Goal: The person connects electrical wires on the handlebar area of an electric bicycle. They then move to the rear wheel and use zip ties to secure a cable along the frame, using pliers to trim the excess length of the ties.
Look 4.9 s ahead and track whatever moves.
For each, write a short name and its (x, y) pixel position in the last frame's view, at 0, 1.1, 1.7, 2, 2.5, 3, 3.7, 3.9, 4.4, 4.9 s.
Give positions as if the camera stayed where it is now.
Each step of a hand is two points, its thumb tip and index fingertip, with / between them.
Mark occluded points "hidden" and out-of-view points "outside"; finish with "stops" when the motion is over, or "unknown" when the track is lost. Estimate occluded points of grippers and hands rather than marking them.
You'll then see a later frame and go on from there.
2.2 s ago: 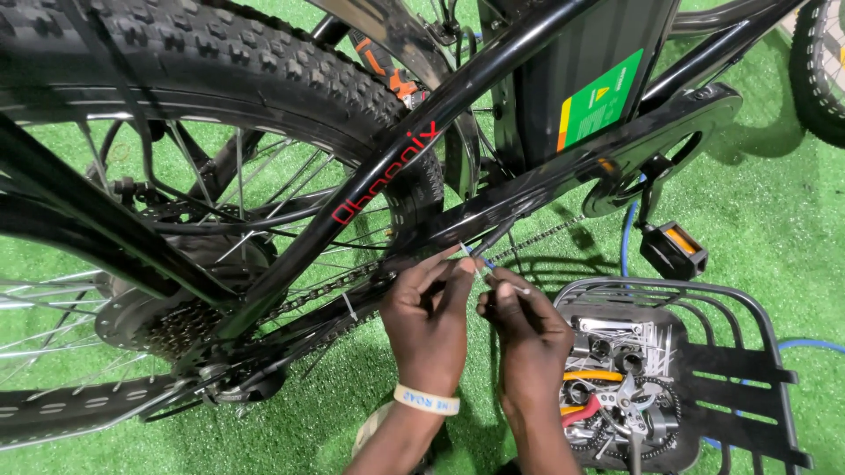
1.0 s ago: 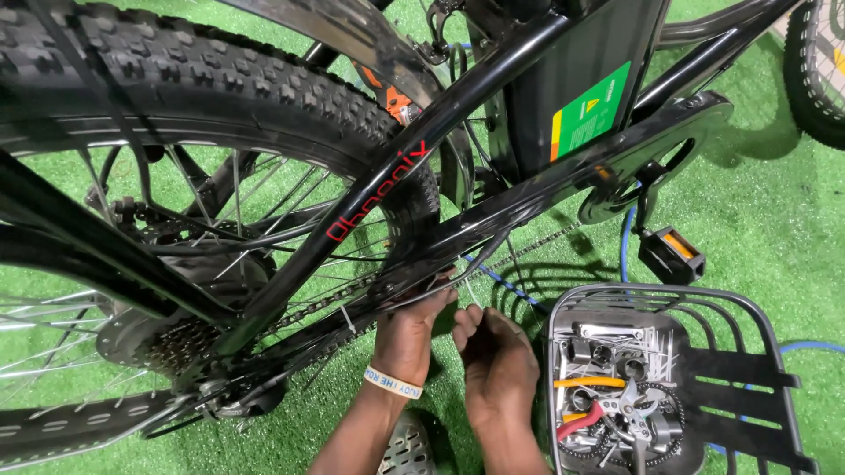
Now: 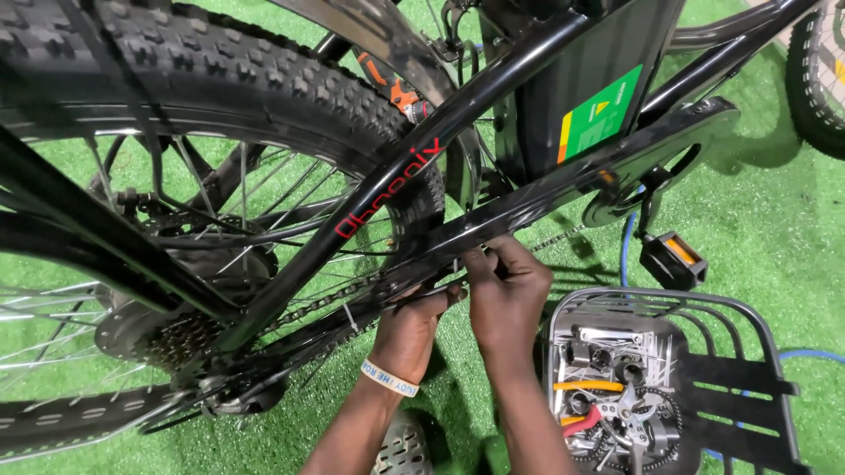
white zip tie: (457, 265) (473, 257) (468, 277) (472, 270) (477, 270) (474, 277) (462, 272) (464, 271) (463, 270) (484, 281)
left hand: (466, 297)/(445, 244) (447, 277)/(451, 251) (460, 286)/(473, 303) (463, 282)/(474, 274) (481, 271)/(478, 258) (478, 279)/(475, 263) (471, 290)/(471, 275) (475, 285)/(473, 274) (474, 276)/(465, 267) (447, 277)/(475, 295)
right hand: (464, 243)/(465, 238) (454, 257)/(459, 285) (481, 251)/(479, 271) (477, 256)/(472, 271) (466, 260)/(459, 270) (468, 287)/(458, 278) (486, 311)/(492, 288) (491, 306)/(493, 289) (489, 308)/(511, 290) (512, 298)/(510, 293)

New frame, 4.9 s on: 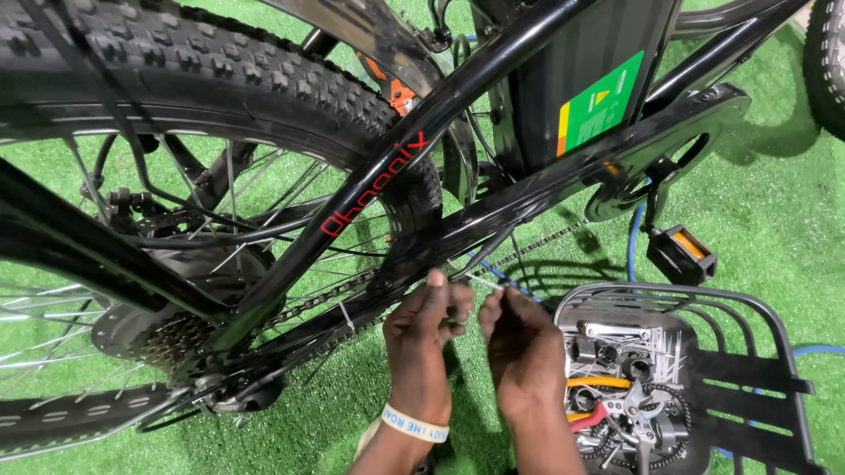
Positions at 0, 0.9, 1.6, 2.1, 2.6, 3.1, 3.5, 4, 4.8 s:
white zip tie: (481, 280) (479, 279) (458, 254) (450, 263) (448, 266) (447, 277) (448, 285) stops
left hand: (439, 277)/(469, 294) (439, 274)/(429, 252) (451, 265)/(440, 239) (439, 281)/(433, 277) (450, 273)/(461, 287) (456, 295)/(459, 281) (467, 303)/(458, 294) (457, 290)/(449, 285) (463, 297)/(456, 289)
right hand: (509, 297)/(507, 292) (471, 288)/(484, 284) (446, 254)/(452, 240) (451, 277)/(449, 267) (460, 283)/(460, 275) (465, 299)/(483, 286) (475, 302)/(483, 293) (469, 310)/(480, 302) (469, 315)/(472, 297)

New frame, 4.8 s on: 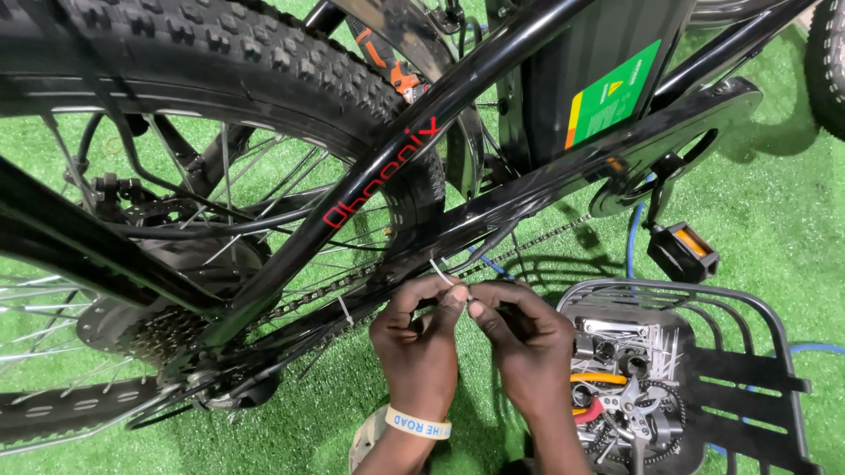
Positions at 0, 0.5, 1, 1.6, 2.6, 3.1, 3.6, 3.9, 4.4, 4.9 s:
white zip tie: (448, 278) (450, 272) (463, 278) (445, 269) (465, 267) (470, 274) (459, 252) (464, 254) (466, 259) (465, 262)
left hand: (464, 291)/(457, 283) (468, 290)/(464, 283) (468, 284)/(470, 285) (446, 281)/(444, 274) (461, 264)/(448, 254) (453, 264)/(442, 260) (456, 258)/(428, 234) (464, 255)/(437, 235) (459, 256)/(433, 232) (458, 256)/(438, 243)
right hand: (470, 309)/(473, 291) (472, 311)/(482, 298) (485, 317)/(526, 335) (458, 286)/(453, 306) (472, 290)/(463, 306) (482, 303)/(474, 319) (460, 265)/(460, 298) (468, 275)/(461, 283) (475, 271)/(463, 288) (473, 274)/(460, 296)

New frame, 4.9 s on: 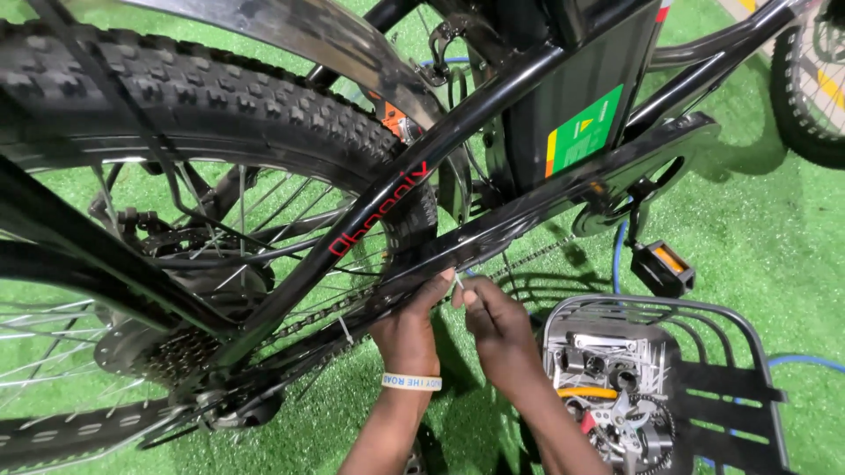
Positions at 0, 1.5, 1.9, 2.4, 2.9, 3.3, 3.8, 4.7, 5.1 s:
white zip tie: (459, 281) (487, 310) (482, 313) (482, 313) (482, 313) (482, 313) (473, 314) stops
red-handled cutting pliers: (617, 422) (617, 422) (617, 422) (600, 429) (648, 434) (569, 378) (535, 290) (528, 269) (524, 267)
black basket with parts tray: (656, 391) (656, 391) (656, 391) (645, 414) (594, 402) (594, 391) stops
left hand: (453, 276)/(434, 264) (461, 314)/(438, 289) (589, 431)/(536, 383) (552, 415)/(534, 389) (495, 365)/(481, 366) (466, 312)/(475, 314) (471, 303)/(459, 282) stops
right hand: (467, 292)/(455, 313) (525, 361)/(509, 368) (663, 413)/(661, 414) (551, 427)/(633, 418) (657, 432)/(652, 420) (587, 384)/(557, 376) (560, 317)/(530, 304) (541, 282)/(524, 268) (543, 286)/(525, 271)

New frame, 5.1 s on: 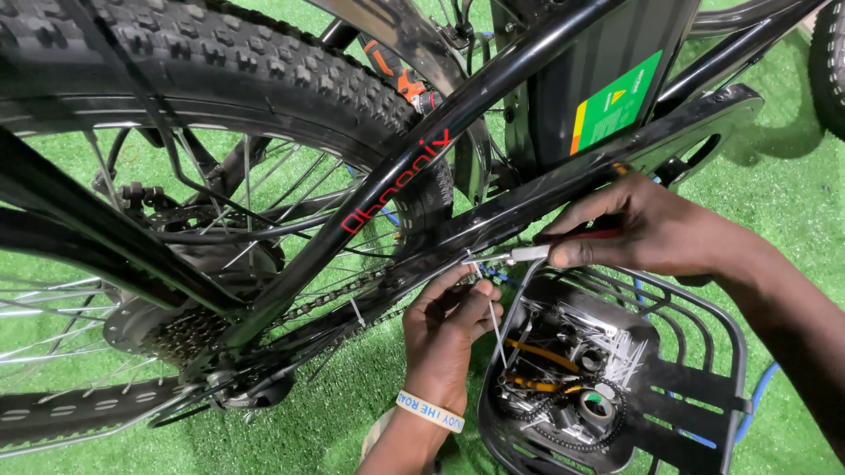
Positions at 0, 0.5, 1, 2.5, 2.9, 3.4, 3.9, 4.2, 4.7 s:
white zip tie: (490, 306) (486, 308) (471, 252) stops
white zip tie: hidden hidden hidden hidden (601, 304) (570, 253) (575, 222) (569, 228) (558, 237)
red-handled cutting pliers: (544, 251) (550, 258) (601, 314) (657, 366) (657, 358) stops
left hand: (490, 286)/(475, 266) (489, 287)/(474, 266) (471, 321)/(475, 304) (531, 360)/(536, 357) (596, 340)/(591, 346) (543, 291)/(529, 282) (511, 238)/(506, 239) (505, 236)/(504, 225) (507, 241)/(504, 240)
right hand: (564, 271)/(543, 255) (563, 287)/(542, 256) (611, 331)/(595, 320) (668, 369)/(675, 360) (605, 346)/(605, 334) (574, 286)/(566, 278) (534, 216)/(538, 200) (533, 204)/(537, 178) (536, 226)/(532, 215)

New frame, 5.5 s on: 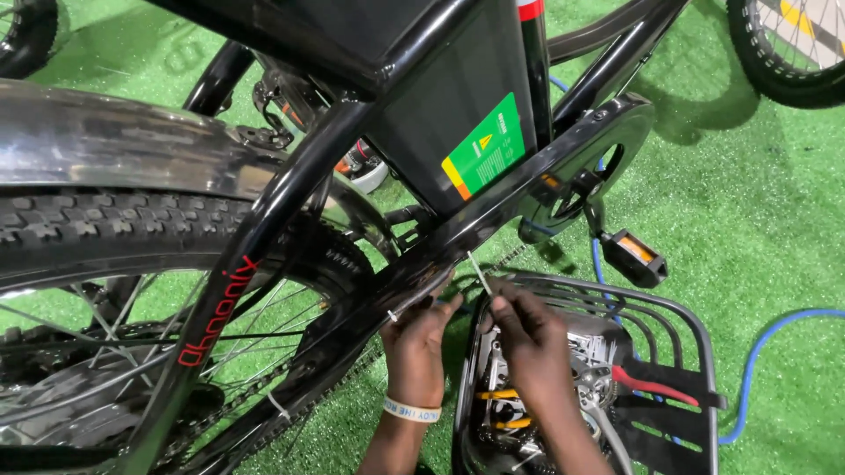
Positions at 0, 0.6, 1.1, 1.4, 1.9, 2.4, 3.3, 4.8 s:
white zip tie: (479, 274) (461, 301) (452, 294) (453, 288) (454, 278) (470, 275) stops
left hand: (446, 309)/(447, 321) (448, 292)/(452, 276) (444, 287)/(438, 283) (438, 305)/(435, 280) (444, 298)/(445, 292) (464, 271)/(467, 267) (469, 280)/(470, 270) (480, 284)/(468, 276)
right hand: (498, 302)/(485, 288) (477, 324)/(475, 343) (452, 284)/(450, 285) (441, 276)/(460, 296) (463, 263)/(460, 264) (483, 283)/(480, 269) (489, 292)/(492, 284) (489, 300)/(494, 290)

